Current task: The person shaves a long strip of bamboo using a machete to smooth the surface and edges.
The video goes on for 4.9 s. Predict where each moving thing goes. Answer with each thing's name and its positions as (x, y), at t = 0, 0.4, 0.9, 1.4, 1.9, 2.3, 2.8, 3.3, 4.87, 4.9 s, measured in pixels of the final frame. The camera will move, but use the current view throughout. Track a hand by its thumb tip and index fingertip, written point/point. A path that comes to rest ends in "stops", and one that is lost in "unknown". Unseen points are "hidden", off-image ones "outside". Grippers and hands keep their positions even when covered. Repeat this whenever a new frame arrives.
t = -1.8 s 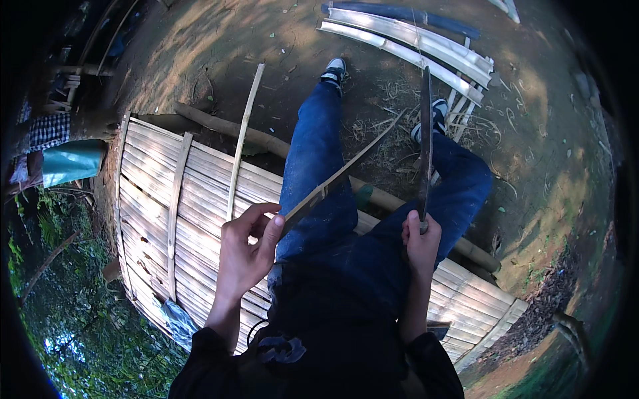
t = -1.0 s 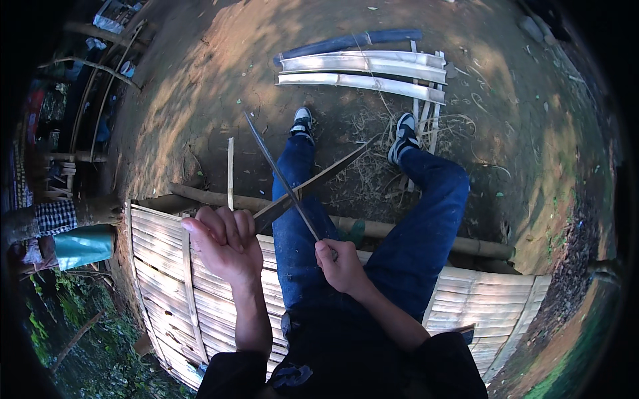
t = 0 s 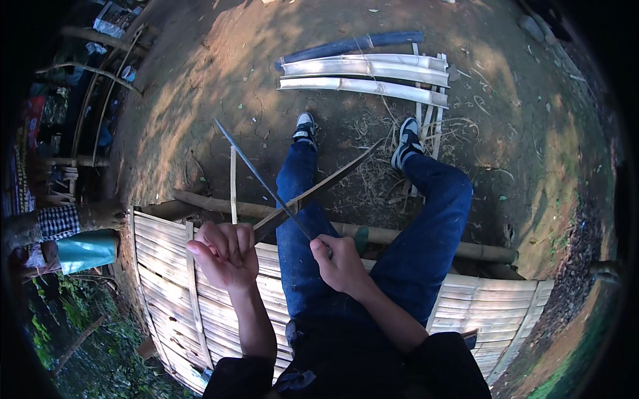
machete: (278, 198) (302, 182) (319, 179) (288, 191) (284, 193) (323, 175) (288, 182) (273, 192) (311, 187) (319, 178)
long thin bamboo strip with dark skin: (297, 202) (297, 196) (303, 197) (292, 201) (293, 201) (309, 200) (331, 202) (315, 200) (321, 207) (319, 206)
left hand: (180, 248)/(225, 257) (194, 237)/(220, 248) (199, 235)/(219, 253) (180, 219)/(212, 244) (181, 218)/(213, 242) (192, 230)/(226, 249) (227, 263)/(258, 275) (216, 255)/(236, 265) (264, 273)/(255, 274) (255, 266)/(249, 271)
right hand: (309, 242)/(318, 257) (326, 227)/(329, 246) (333, 219)/(334, 235) (309, 239)/(313, 255) (305, 237)/(310, 253) (329, 219)/(328, 236) (328, 224)/(332, 239) (317, 226)/(327, 242) (337, 227)/(337, 240) (342, 222)/(342, 239)

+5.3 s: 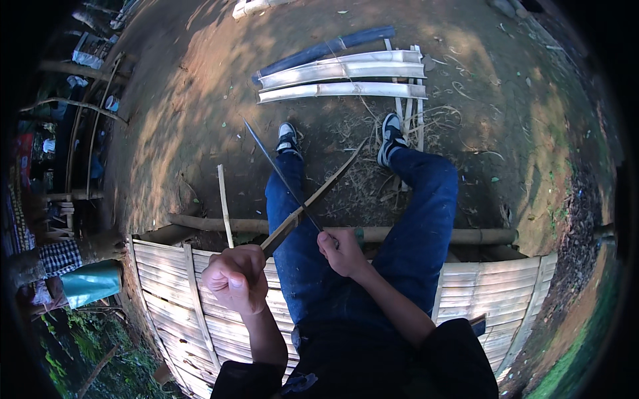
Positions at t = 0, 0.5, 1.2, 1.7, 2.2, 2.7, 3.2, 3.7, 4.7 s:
machete: (290, 189) (273, 209) (327, 187) (291, 211) (301, 182) (289, 189) (301, 178) (281, 189) (293, 180)
long thin bamboo strip with dark skin: (298, 215) (276, 217) (273, 224) (263, 218) (260, 219) (272, 207) (287, 210) (290, 209) (302, 199)
left hand: (235, 279)/(237, 284) (200, 245)/(209, 267) (259, 281)/(245, 281) (155, 254)/(190, 265) (163, 284)/(188, 281) (153, 269)/(174, 263) (170, 282)/(186, 270) (166, 278)/(187, 271) (214, 273)/(221, 268)
right hand: (321, 230)/(325, 243) (306, 234)/(312, 238) (331, 218)/(335, 236) (320, 235)/(328, 238) (323, 224)/(328, 241) (312, 228)/(315, 247) (314, 218)/(314, 239) (307, 219)/(311, 237) (320, 215)/(321, 235)

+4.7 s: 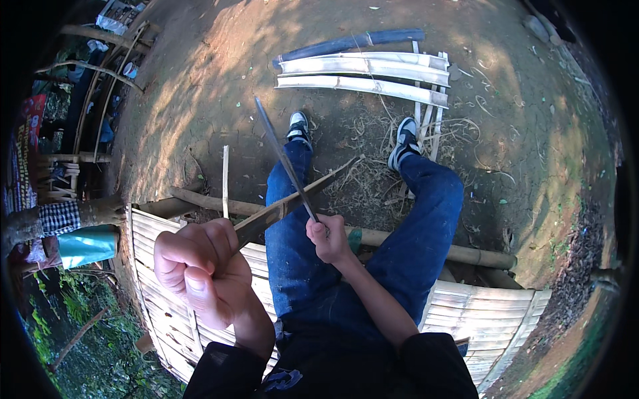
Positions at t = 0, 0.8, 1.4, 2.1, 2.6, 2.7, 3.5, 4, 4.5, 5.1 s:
machete: (293, 175) (290, 181) (321, 185) (298, 178) (294, 176) (311, 178) (333, 172) (315, 171) (332, 172) (310, 166)
long thin bamboo strip with dark skin: (284, 206) (257, 213) (273, 232) (251, 225) (265, 216) (275, 211) (266, 185) (267, 196) (272, 207) (267, 206)
left hand: (181, 275)/(195, 266) (178, 293)/(187, 271) (233, 337)/(225, 297) (196, 309)/(201, 283) (171, 277)/(185, 268) (172, 274)/(187, 264) (120, 190)/(145, 222) (132, 238)/(153, 244) (140, 244)/(160, 256) (130, 245)/(150, 251)
right hand: (315, 215)/(315, 234) (306, 230)/(307, 250) (332, 220)/(325, 248) (316, 222)/(314, 240) (313, 213)/(319, 227) (323, 204)/(324, 221) (321, 200)/(325, 218) (314, 207)/(322, 219) (320, 202)/(326, 214) (316, 202)/(323, 212)

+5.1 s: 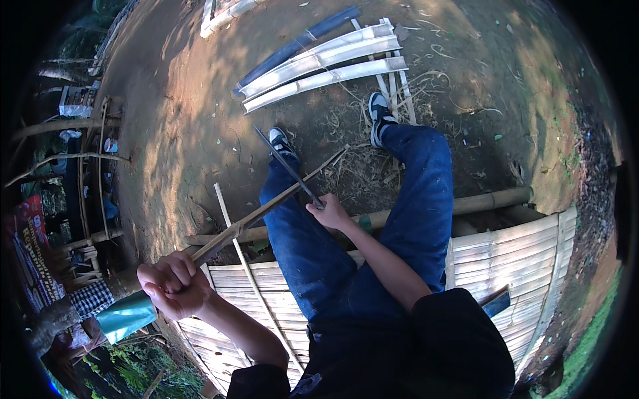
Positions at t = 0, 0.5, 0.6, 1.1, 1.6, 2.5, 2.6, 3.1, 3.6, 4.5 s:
machete: (294, 174) (296, 171) (306, 170) (277, 187) (248, 210) (249, 217) (239, 220) (274, 202) (306, 186) (291, 183)
long thin bamboo strip with dark skin: (245, 223) (243, 223) (241, 220) (238, 219) (248, 211) (242, 240) (246, 243) (230, 244) (239, 243) (237, 224)
left hand: (142, 287)/(162, 290) (136, 272)/(161, 289) (129, 263)/(157, 283) (133, 265)/(166, 283) (142, 271)/(174, 282) (143, 286)/(181, 281) (151, 297)/(191, 288) (146, 300)/(180, 291) (157, 309)/(192, 296) (143, 287)/(176, 286)
right hand: (311, 204)/(321, 211) (312, 201)/(321, 206) (318, 203)/(326, 210) (295, 224)/(308, 228) (280, 249)/(290, 250) (279, 259)/(288, 258) (270, 269)/(278, 265) (288, 246)/(302, 251) (308, 224)/(318, 231) (298, 221)/(308, 226)

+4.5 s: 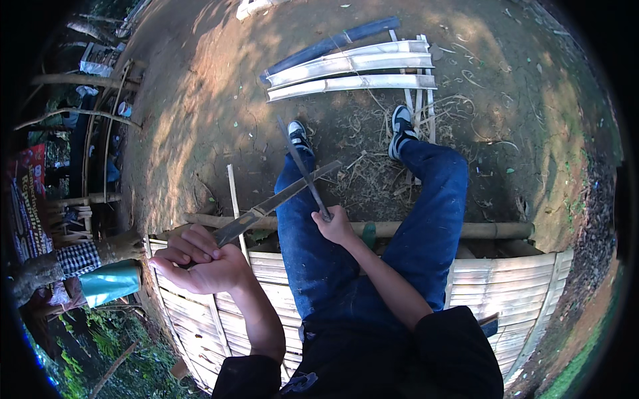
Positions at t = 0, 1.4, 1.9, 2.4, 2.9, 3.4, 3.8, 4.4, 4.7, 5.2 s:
machete: (309, 180) (310, 186) (317, 176) (329, 168) (336, 172) (271, 184) (259, 193) (266, 199) (264, 208) (258, 202)
long thin bamboo strip with dark skin: (261, 210) (285, 211) (280, 211) (274, 217) (270, 210) (245, 215) (238, 223) (234, 237) (225, 224) (240, 226)
left hand: (147, 260)/(184, 264) (166, 277)/(208, 277) (162, 272)/(202, 272) (163, 279)/(199, 277) (158, 267)/(195, 267) (159, 268)/(188, 256) (162, 266)/(191, 257) (171, 288)/(205, 279) (152, 262)/(185, 262) (158, 269)/(194, 267)
right hand: (309, 218)/(318, 225) (317, 207)/(327, 214) (321, 203)/(330, 210) (322, 200)/(331, 210) (327, 203)/(336, 212) (290, 243)/(306, 244) (277, 258)/(292, 263) (288, 257)/(303, 263) (285, 256)/(301, 263) (277, 261)/(292, 267)

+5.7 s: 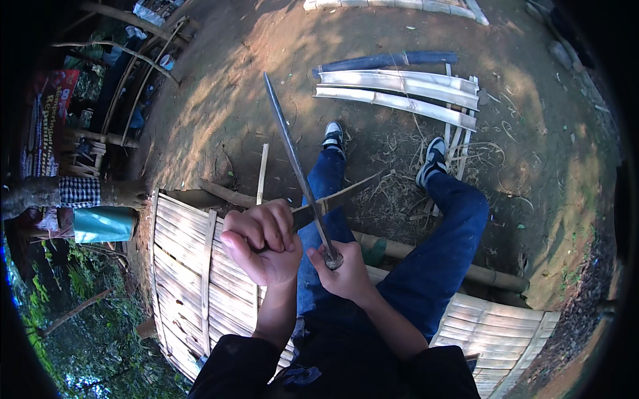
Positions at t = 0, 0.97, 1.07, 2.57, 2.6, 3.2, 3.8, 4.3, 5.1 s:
machete: (303, 180) (351, 164) (360, 178) (325, 193) (318, 196) (294, 182) (332, 179) (354, 184) (354, 180)
long thin bamboo strip with dark skin: (321, 206) (331, 191) (330, 195) (267, 205) (266, 205) (281, 225) (314, 229) (309, 210) (340, 210)
left hand: (214, 236)/(259, 244) (226, 212)/(275, 218) (227, 219)/(274, 223) (202, 219)/(243, 221) (196, 217)/(235, 221) (220, 254)/(255, 254) (254, 293)/(283, 284) (216, 242)/(245, 252) (228, 243)/(255, 252)
right hand: (311, 249)/(321, 258) (334, 223)/(340, 238) (344, 224)/(349, 240) (320, 255)/(331, 268) (315, 257)/(326, 270) (304, 253)/(318, 264) (330, 245)/(341, 257) (347, 231)/(356, 240) (345, 226)/(354, 232)

